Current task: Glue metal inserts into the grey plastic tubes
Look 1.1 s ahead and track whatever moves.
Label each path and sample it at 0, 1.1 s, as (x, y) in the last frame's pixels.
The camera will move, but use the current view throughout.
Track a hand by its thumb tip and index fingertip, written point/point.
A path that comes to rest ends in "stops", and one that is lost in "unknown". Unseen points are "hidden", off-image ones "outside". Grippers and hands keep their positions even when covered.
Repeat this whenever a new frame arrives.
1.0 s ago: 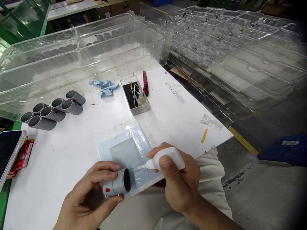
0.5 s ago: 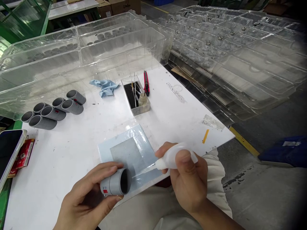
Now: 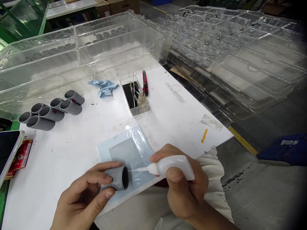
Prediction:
white glue bottle: (173, 168) (165, 162)
right hand: (166, 170)/(153, 163) (157, 161)/(146, 161)

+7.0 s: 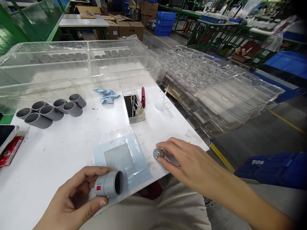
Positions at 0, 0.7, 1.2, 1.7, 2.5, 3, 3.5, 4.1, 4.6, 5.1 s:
grey plastic tube with red mark: hidden (108, 184) (107, 185) (107, 185) (106, 180) (104, 160) (101, 165) (111, 170) (106, 171) (105, 168)
round metal insert: (158, 153) (125, 183) (122, 182) (122, 183) (119, 177) (117, 156) (114, 162) (111, 169) (107, 170) (106, 169)
thin metal rod tool: hidden hidden hidden hidden hidden hidden hidden (141, 105) (140, 105) (127, 125)
right hand: (162, 157)/(158, 153) (130, 187)/(128, 179) (129, 188)/(124, 178) (129, 191)/(123, 180) (122, 179)/(117, 170) (128, 163)/(114, 151) (126, 171)/(117, 151) (136, 143)/(126, 137) (141, 103)/(141, 104) unknown

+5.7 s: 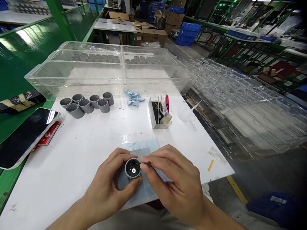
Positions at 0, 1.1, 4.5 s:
grey plastic tube with red mark: (133, 169) (134, 175) hidden
thin metal rod tool: (144, 164) (247, 119) hidden
left hand: (136, 175)/(140, 164) (140, 181)/(135, 167) unknown
right hand: (146, 165)/(139, 159) (175, 145)/(171, 138) (171, 148)/(169, 144)

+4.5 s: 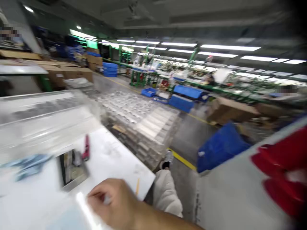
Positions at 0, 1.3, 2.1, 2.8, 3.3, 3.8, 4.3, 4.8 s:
white glue bottle: hidden (107, 148) outside outside outside outside outside outside
right hand: (85, 207)/(83, 203) (101, 152)/(101, 146) outside outside outside outside outside outside

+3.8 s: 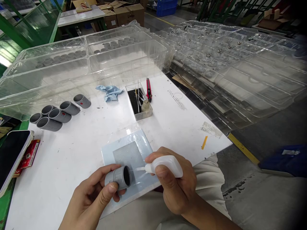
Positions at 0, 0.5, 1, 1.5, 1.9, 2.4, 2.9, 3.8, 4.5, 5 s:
white glue bottle: (165, 166) (170, 166) (166, 168) (164, 166) (165, 168) (174, 165) (171, 170) (166, 165) (171, 163) (168, 162)
left hand: (116, 175)/(120, 168) (117, 176)/(121, 167) (123, 186)/(118, 169) (121, 187)/(119, 170) (121, 186)/(119, 169) (120, 185)/(115, 167) (120, 186)/(115, 173) (118, 187)/(113, 177) (121, 189)/(118, 173) (119, 190)/(117, 176)
right hand: (158, 166)/(147, 164) (164, 168)/(152, 163) (158, 170)/(147, 164) (156, 167)/(145, 163) (157, 169)/(148, 166) (174, 163)/(155, 166) (165, 170)/(152, 165) (160, 165)/(148, 168) (169, 160)/(154, 162) (164, 160)/(151, 162)

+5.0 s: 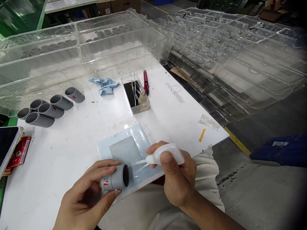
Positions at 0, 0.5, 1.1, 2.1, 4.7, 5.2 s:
white glue bottle: (166, 155) (166, 157) (165, 155) (163, 158) hidden (161, 81)
round metal insert: hidden hidden hidden hidden (287, 44) (170, 139)
left hand: (116, 184)/(114, 171) (116, 189)/(112, 177) (117, 190)/(108, 185) (116, 192)/(108, 192) unknown
right hand: (161, 152)/(149, 156) (162, 154)/(148, 160) (161, 153)/(148, 156) (156, 158)/(148, 170) (277, 45)/(274, 46) (192, 137)/(184, 135)

